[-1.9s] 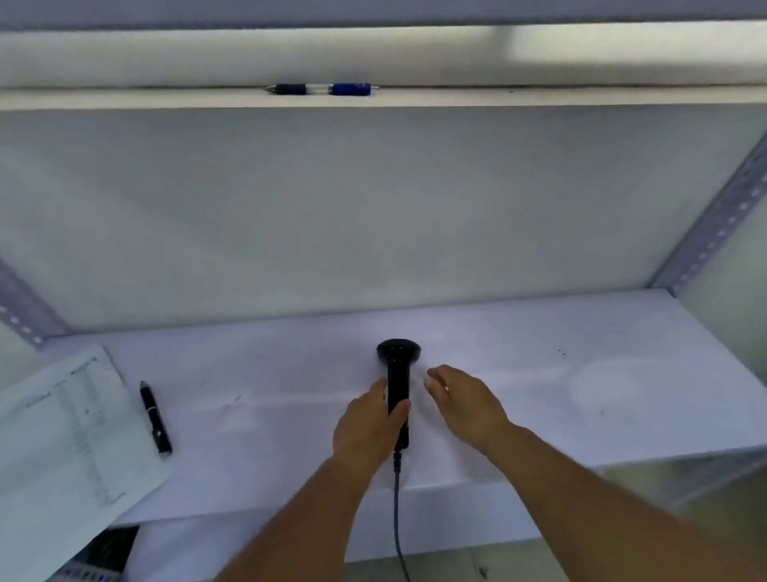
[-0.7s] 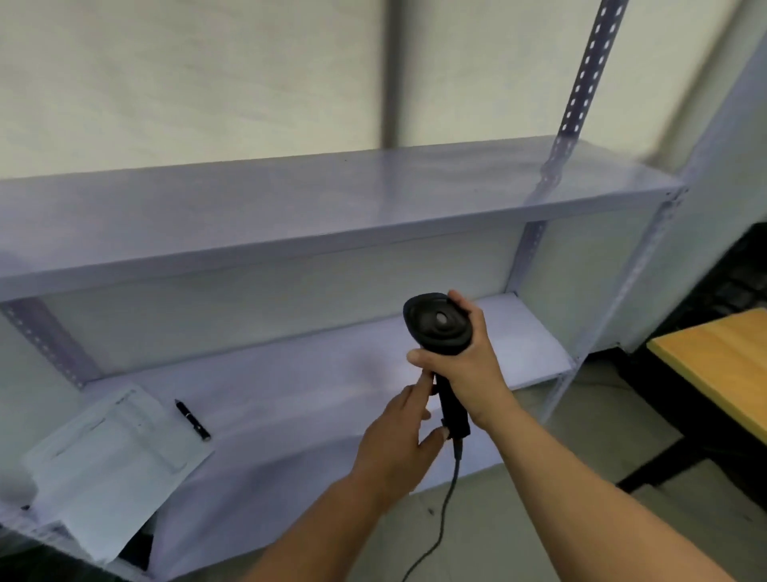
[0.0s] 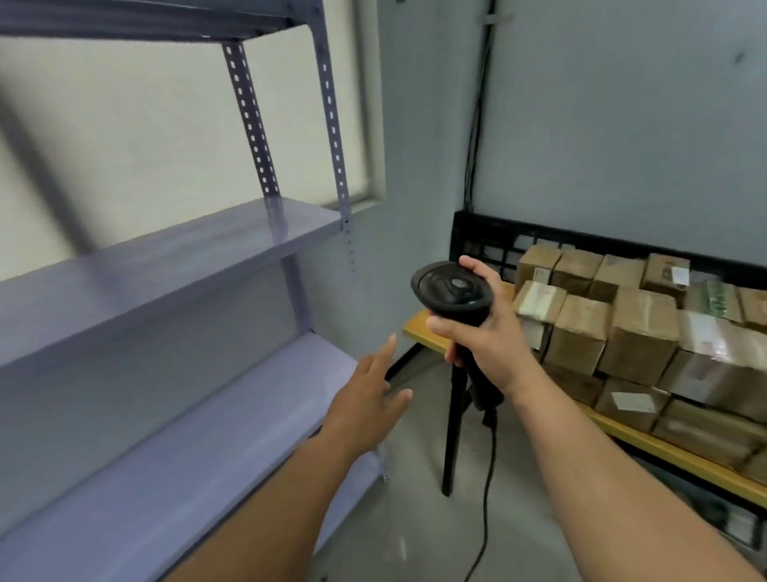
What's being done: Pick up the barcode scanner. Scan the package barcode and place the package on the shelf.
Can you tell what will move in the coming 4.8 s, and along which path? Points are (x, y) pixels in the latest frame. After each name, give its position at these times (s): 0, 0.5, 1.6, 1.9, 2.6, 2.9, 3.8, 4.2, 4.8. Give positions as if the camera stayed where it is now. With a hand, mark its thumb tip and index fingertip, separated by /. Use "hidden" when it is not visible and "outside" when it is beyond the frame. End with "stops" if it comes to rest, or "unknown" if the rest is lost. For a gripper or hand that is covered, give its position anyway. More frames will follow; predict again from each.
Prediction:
black corded barcode scanner: (463, 318) (647, 304) (598, 291) (599, 288) (580, 278) (590, 294) (510, 241) (377, 203) (309, 187)
small worn cardboard box with white label: (536, 314) (536, 314) (528, 298) (517, 286) (497, 261) (499, 268) (407, 208) (273, 175) (233, 193)
left hand: (411, 384)/(394, 327) (556, 344)/(536, 304) (549, 307)/(514, 295) (515, 296)/(494, 272) (489, 293)/(460, 246) (491, 301)/(457, 251) (394, 242)/(356, 200) (275, 204)/(235, 178) (250, 201)/(230, 191)
right hand: (426, 325)/(454, 262) (604, 309)/(642, 255) (570, 299)/(598, 253) (568, 294)/(596, 248) (555, 288)/(567, 237) (565, 306)/(574, 251) (487, 257)/(502, 191) (360, 219)/(364, 158) (294, 199)/(295, 150)

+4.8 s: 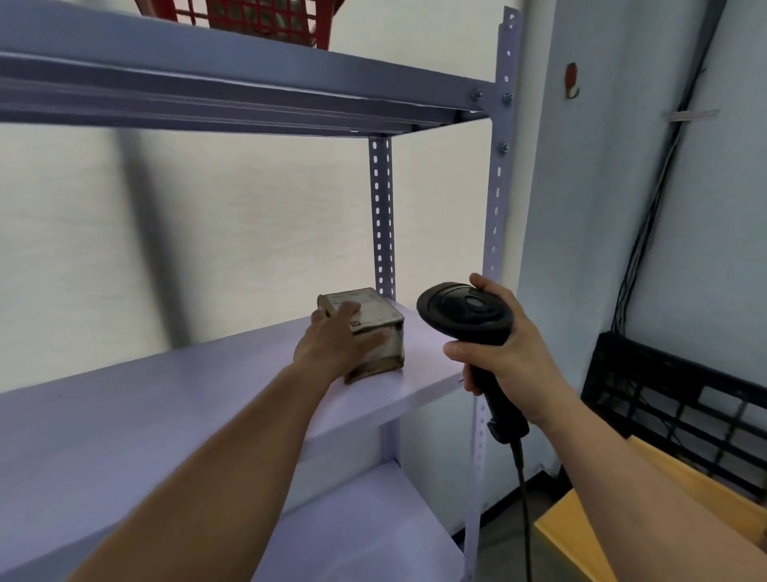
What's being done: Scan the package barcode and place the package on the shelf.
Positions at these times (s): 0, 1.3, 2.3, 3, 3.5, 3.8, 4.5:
black corded barcode scanner: (475, 340) (515, 356) outside outside outside outside hidden
small worn cardboard box with white label: (363, 331) (380, 293) stops
left hand: (379, 328)/(357, 305) (402, 299)/(360, 261) outside outside outside outside outside
right hand: (448, 353)/(464, 281) (486, 372)/(507, 302) outside outside outside outside outside

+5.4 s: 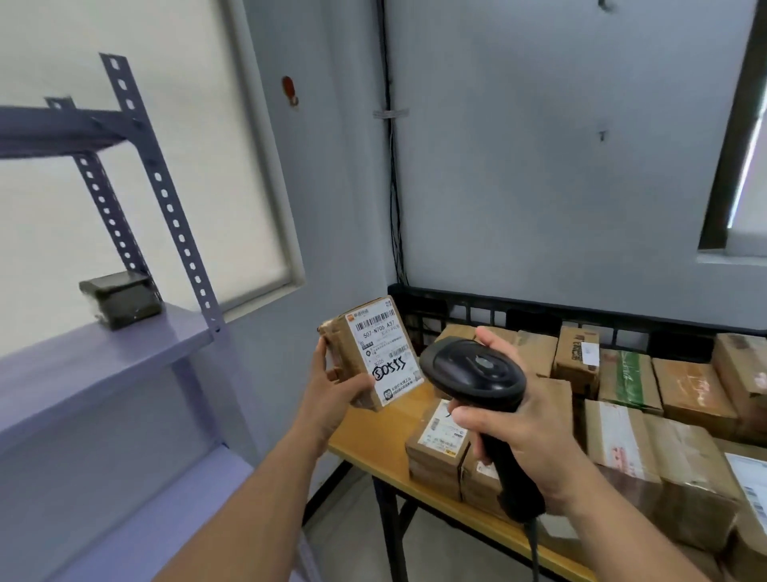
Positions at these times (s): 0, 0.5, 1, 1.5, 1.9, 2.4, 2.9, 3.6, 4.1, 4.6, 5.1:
black corded barcode scanner: (482, 402) (291, 358) (157, 345) (126, 326) (149, 325) (172, 325) (315, 373) (596, 434) (675, 429) (643, 437) (589, 432)
cardboard box with label marked 0555: (372, 353) (168, 312) (22, 335) (57, 337) (79, 320) (70, 311) (64, 318) stops
cardboard box with handwritten Chinese characters on label: (555, 404) (555, 404) (555, 404) (555, 404) (555, 404) (555, 404) (555, 404) (555, 404) (563, 427) (525, 415) (482, 399)
left hand: (374, 381)/(327, 337) (157, 333)/(113, 310) outside (54, 341)/(27, 318) (77, 321)/(55, 303) (83, 306)/(19, 273) (266, 367)/(236, 336) (526, 427)/(489, 379) (604, 425)/(541, 385) (517, 421)/(484, 378) (477, 424)/(429, 354)
right hand: (448, 427)/(473, 330) (271, 383)/(281, 297) (141, 363)/(145, 295) (113, 343)/(112, 282) (136, 342)/(141, 286) (160, 343)/(163, 283) (295, 394)/(310, 319) (557, 446)/(593, 365) (632, 439)/(675, 366) (603, 445)/(639, 373) (557, 448)/(570, 361)

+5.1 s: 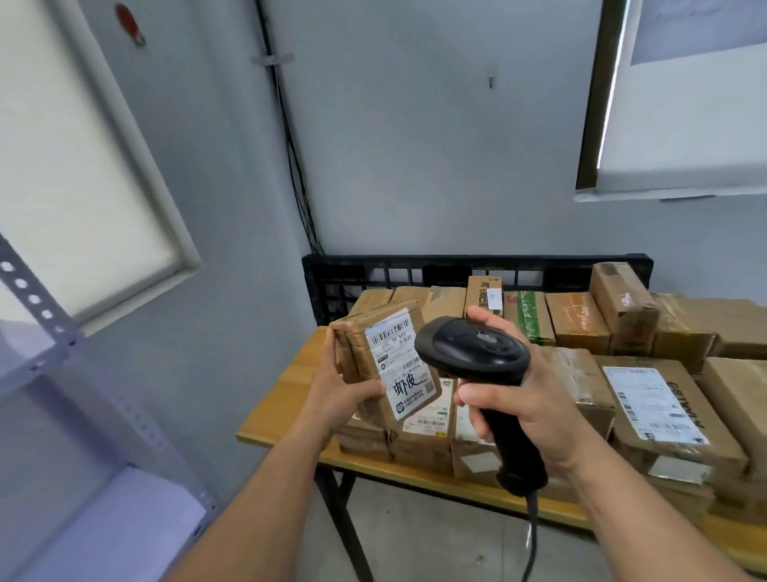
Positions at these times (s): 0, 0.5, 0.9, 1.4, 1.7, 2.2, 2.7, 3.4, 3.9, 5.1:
black corded barcode scanner: (484, 379) (464, 401) (420, 400) (177, 372) outside outside outside outside outside (535, 395)
cardboard box with handwritten Chinese characters on label: (387, 364) (354, 364) (309, 364) (36, 362) outside outside outside outside outside hidden
left hand: (388, 389)/(332, 326) (355, 393)/(299, 326) (308, 392)/(247, 324) (59, 386)/outside outside outside outside outside outside (490, 388)/(464, 348)
right hand: (456, 402)/(462, 311) (430, 436)/(436, 333) (388, 434)/(396, 323) (138, 416)/(157, 284) outside outside outside outside outside (499, 414)/(537, 321)

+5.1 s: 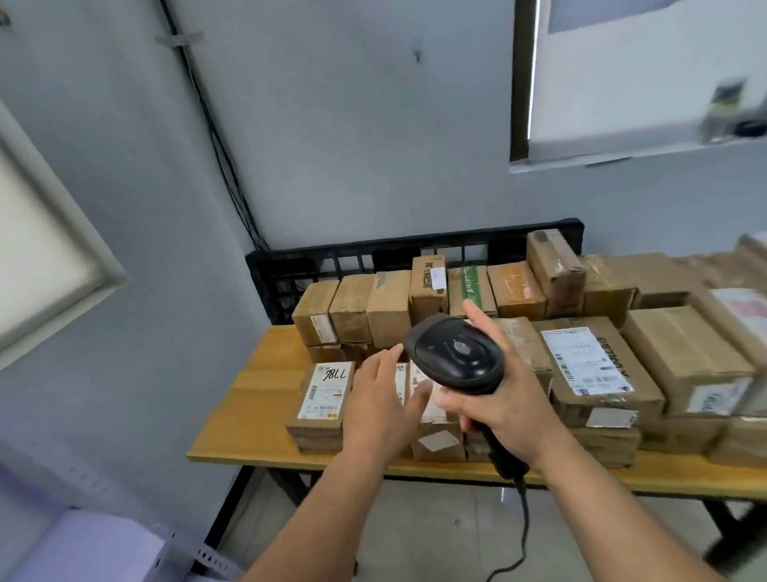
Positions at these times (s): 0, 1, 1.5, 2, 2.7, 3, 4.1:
black corded barcode scanner: (465, 378) (507, 366) (485, 382) (438, 378) (334, 400) (314, 409) (283, 407)
cardboard box with label marked 1512: hidden (437, 341) (357, 346) (301, 343) (190, 388) (160, 408) (84, 422)
left hand: (428, 374)/(400, 337) (432, 352)/(391, 310) (358, 360)/(305, 304) (286, 328)/(274, 302) (233, 377)/(216, 332) (207, 379)/(197, 343) (159, 390)/(145, 346)
right hand: (432, 402)/(459, 303) (476, 386)/(500, 296) (444, 405)/(470, 290) (401, 414)/(421, 288) (297, 438)/(318, 315) (269, 454)/(303, 305) (254, 449)/(259, 318)

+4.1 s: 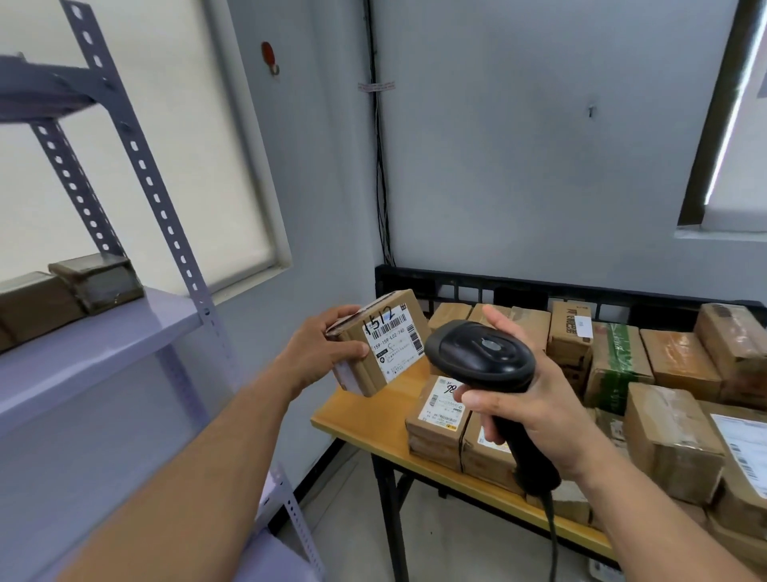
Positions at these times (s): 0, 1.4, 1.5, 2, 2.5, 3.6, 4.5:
black corded barcode scanner: (491, 384) (214, 314) (205, 307) (168, 298) (181, 291) (416, 355) (750, 419)
cardboard box with label marked 1512: (380, 342) outside outside (18, 216) (55, 235) (168, 245) hidden
left hand: (367, 346)/(364, 310) (81, 285)/(9, 244) (70, 265)/outside (74, 228)/(24, 209) (100, 244)/(50, 225) (367, 359)/(325, 339) (654, 398)/(619, 361)
right hand: (464, 409)/(481, 308) (195, 337)/(201, 261) (188, 330)/(194, 257) (149, 321)/(158, 253) (165, 311)/(175, 245) (395, 375)/(407, 300) (707, 427)/(756, 353)

